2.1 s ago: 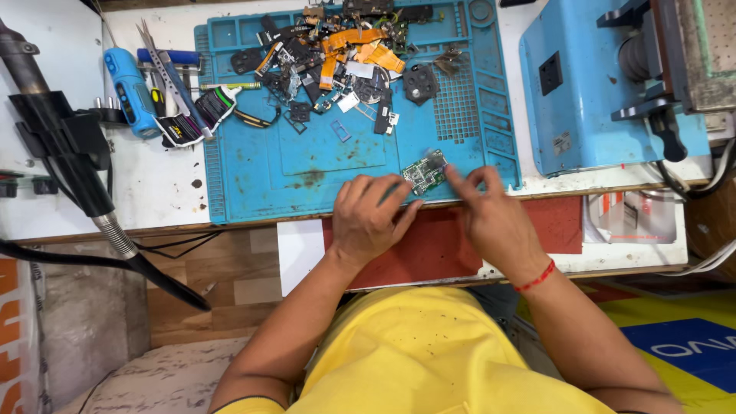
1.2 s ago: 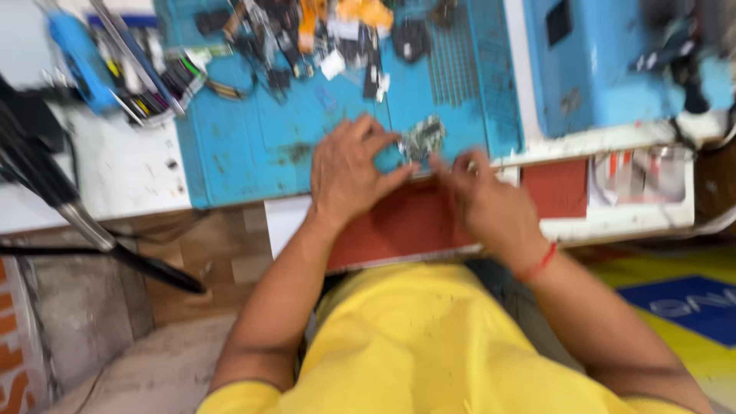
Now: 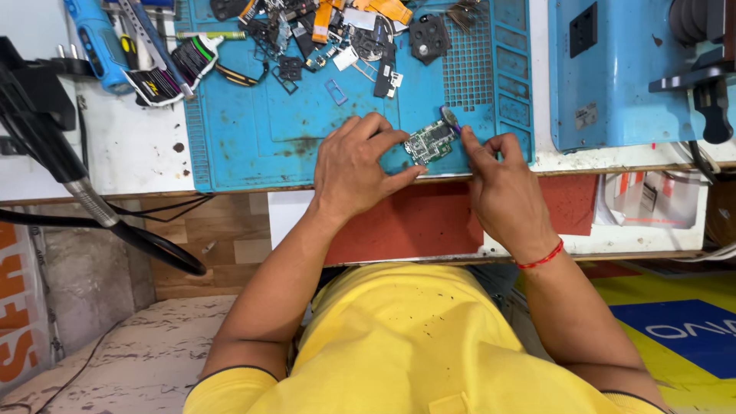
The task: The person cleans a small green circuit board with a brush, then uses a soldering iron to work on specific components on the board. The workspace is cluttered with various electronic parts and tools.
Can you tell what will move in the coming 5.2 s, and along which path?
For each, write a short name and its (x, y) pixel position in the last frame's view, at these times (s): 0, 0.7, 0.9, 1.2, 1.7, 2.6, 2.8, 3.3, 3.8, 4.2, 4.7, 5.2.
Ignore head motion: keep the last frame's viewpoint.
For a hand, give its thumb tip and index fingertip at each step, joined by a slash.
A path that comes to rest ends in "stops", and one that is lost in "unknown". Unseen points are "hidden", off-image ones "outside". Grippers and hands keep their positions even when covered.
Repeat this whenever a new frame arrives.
purple-handled brush: (457, 127) (448, 144) (453, 132) (440, 121) (436, 122) (421, 153) (431, 134) (426, 151) (450, 139) (429, 158) (449, 131) (444, 133)
left hand: (419, 169)/(403, 139) (418, 165)/(403, 133) (419, 164)/(402, 135) (419, 167)/(404, 138) (418, 168)/(406, 138) (410, 163)/(403, 110) (414, 160)/(404, 107) (414, 163)/(405, 111) (417, 170)/(409, 118) stops
right hand: (475, 176)/(459, 132) (463, 184)/(450, 146) (471, 184)/(453, 137) (475, 178)/(446, 133) (468, 182)/(445, 145) (472, 180)/(428, 151) (471, 186)/(434, 140) (475, 177)/(435, 145) (471, 187)/(452, 148) (469, 186)/(442, 150) (474, 178)/(453, 140) (473, 180)/(449, 142)

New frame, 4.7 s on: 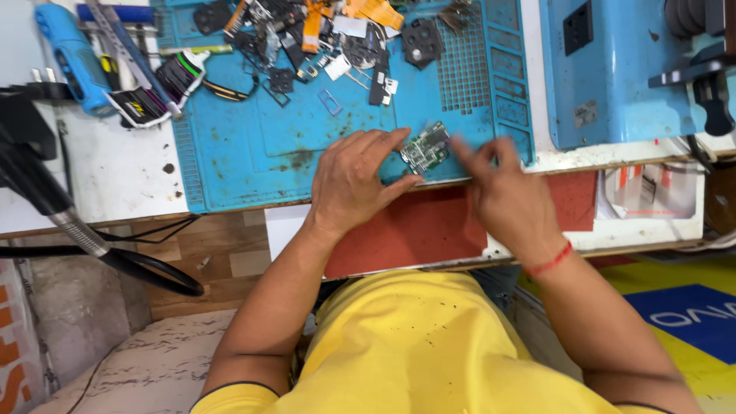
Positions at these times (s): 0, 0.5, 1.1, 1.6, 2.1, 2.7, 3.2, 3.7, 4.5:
purple-handled brush: (446, 139) (441, 142) (425, 178) (411, 155) (420, 166) (453, 121) (432, 154) (421, 168) (447, 132)
left hand: (416, 181)/(404, 130) (415, 181)/(402, 132) (414, 182)/(400, 126) (413, 182)/(400, 131) (413, 177)/(398, 146) stops
right hand: (475, 185)/(451, 148) (473, 187)/(447, 150) (446, 203)/(428, 164) (451, 202)/(431, 158) (466, 211)/(434, 166) (475, 180)/(453, 130) (475, 205)/(442, 160) (464, 202)/(431, 166) (474, 179)/(446, 138)

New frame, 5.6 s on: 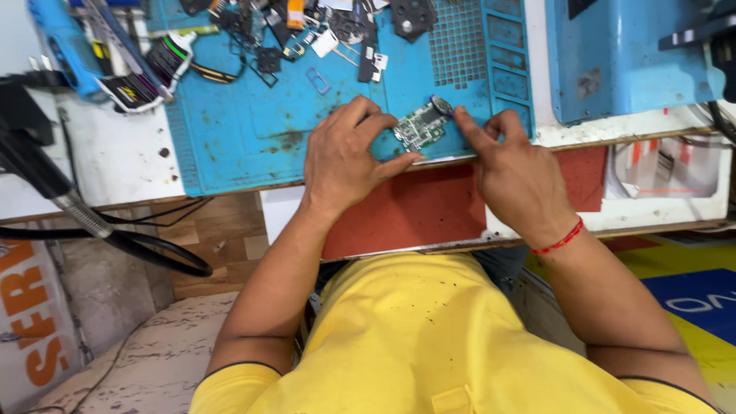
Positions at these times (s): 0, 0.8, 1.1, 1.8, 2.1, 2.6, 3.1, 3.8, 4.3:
small green circuit board: (421, 125) (425, 136) (427, 141) (422, 145) (427, 138) (422, 125) (419, 123) (423, 124) (427, 125)
purple-handled brush: (449, 112) (425, 149) (431, 148) (454, 127) (462, 125) (453, 111) (442, 107) (426, 116) (429, 147)
left hand: (418, 158)/(395, 124) (416, 166)/(394, 127) (419, 167)/(397, 131) (414, 171)/(393, 144) (413, 165)/(397, 125) (414, 162)/(389, 127) (415, 159)/(390, 122) (414, 159)/(393, 119) (413, 157)/(391, 109)
right hand: (480, 162)/(456, 119) (465, 188)/(435, 146) (472, 180)/(437, 141) (489, 170)/(458, 135) (487, 168)/(467, 132) (474, 156)/(452, 112) (472, 152)/(444, 108) (466, 158)/(435, 121) (464, 183)/(436, 142)

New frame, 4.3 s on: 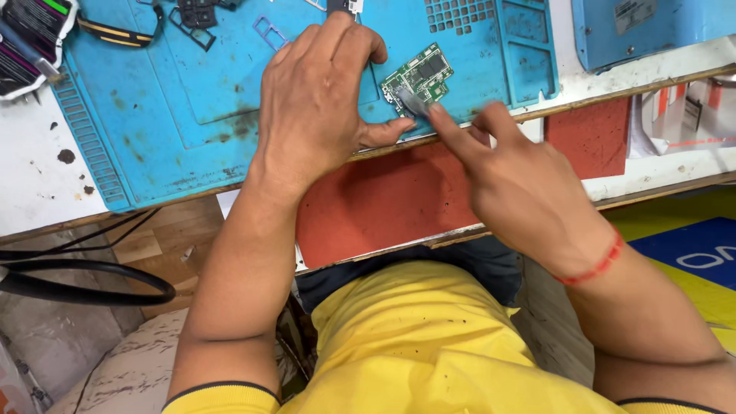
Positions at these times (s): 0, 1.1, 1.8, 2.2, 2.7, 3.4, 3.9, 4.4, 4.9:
purple-handled brush: (421, 109) (432, 83) (419, 109) (429, 92) (413, 109) (413, 116) (441, 71) (433, 95) (439, 87)
left hand: (401, 124)/(370, 59) (406, 127)/(370, 84) (406, 125)/(373, 83) (405, 127)/(372, 86) (404, 126)/(373, 87) (401, 126)/(373, 53) (407, 129)/(378, 85) (401, 132)/(376, 91) (408, 133)/(382, 86)
right hand: (467, 152)/(429, 102) (484, 145)/(450, 100) (477, 155)/(439, 111) (476, 147)/(445, 100) (469, 143)/(434, 108) (471, 163)/(423, 108) (485, 140)/(456, 93) (481, 152)/(455, 110) (480, 151)/(457, 104)

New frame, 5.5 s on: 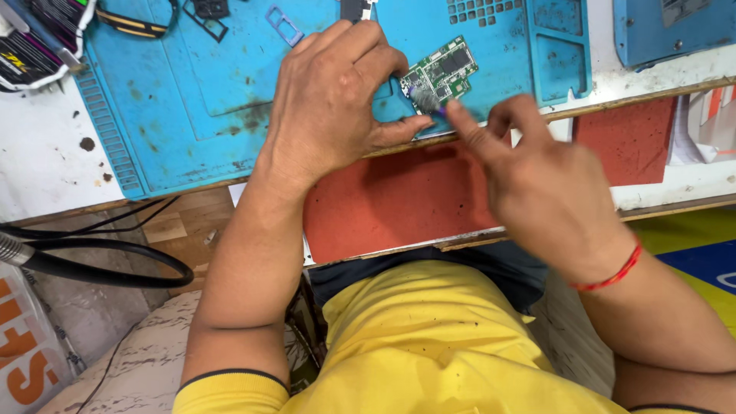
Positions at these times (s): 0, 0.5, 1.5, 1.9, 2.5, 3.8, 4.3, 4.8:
purple-handled brush: (436, 108) (439, 98) (453, 74) (448, 82) (459, 64) (466, 85) (442, 105) (424, 105)
left hand: (417, 121)/(391, 76) (421, 124)/(393, 75) (421, 125)/(390, 72) (420, 129)/(388, 79) (414, 126)/(390, 71) (411, 129)/(389, 81) (413, 125)/(386, 74) (415, 122)/(382, 53)
right hand: (502, 149)/(462, 105) (504, 157)/(460, 106) (515, 133)/(472, 88) (499, 117)/(459, 72) (513, 117)/(468, 71) (517, 156)/(487, 119) (482, 154)/(446, 99) (477, 154)/(441, 99)

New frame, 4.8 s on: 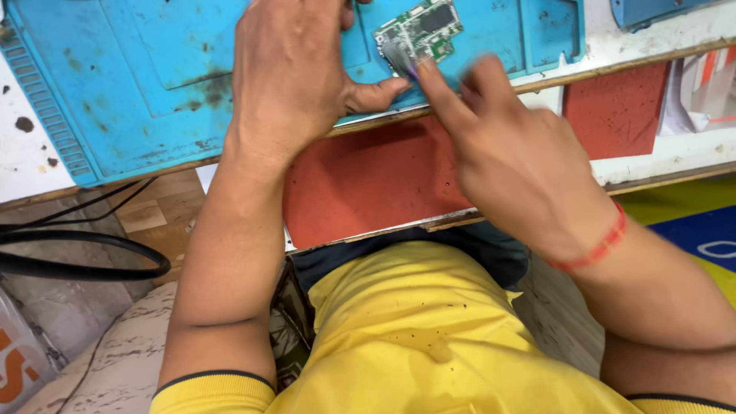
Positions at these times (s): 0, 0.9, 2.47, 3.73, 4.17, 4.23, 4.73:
purple-handled brush: (409, 66) hidden (444, 47) (446, 38) (446, 56) (434, 89) (380, 46)
right hand: (468, 120)/(428, 58) (504, 99)/(464, 39) (511, 108)/(468, 68) (494, 102)/(450, 58) (486, 120)/(448, 70) (477, 128)/(430, 73) (453, 106)/(411, 49)

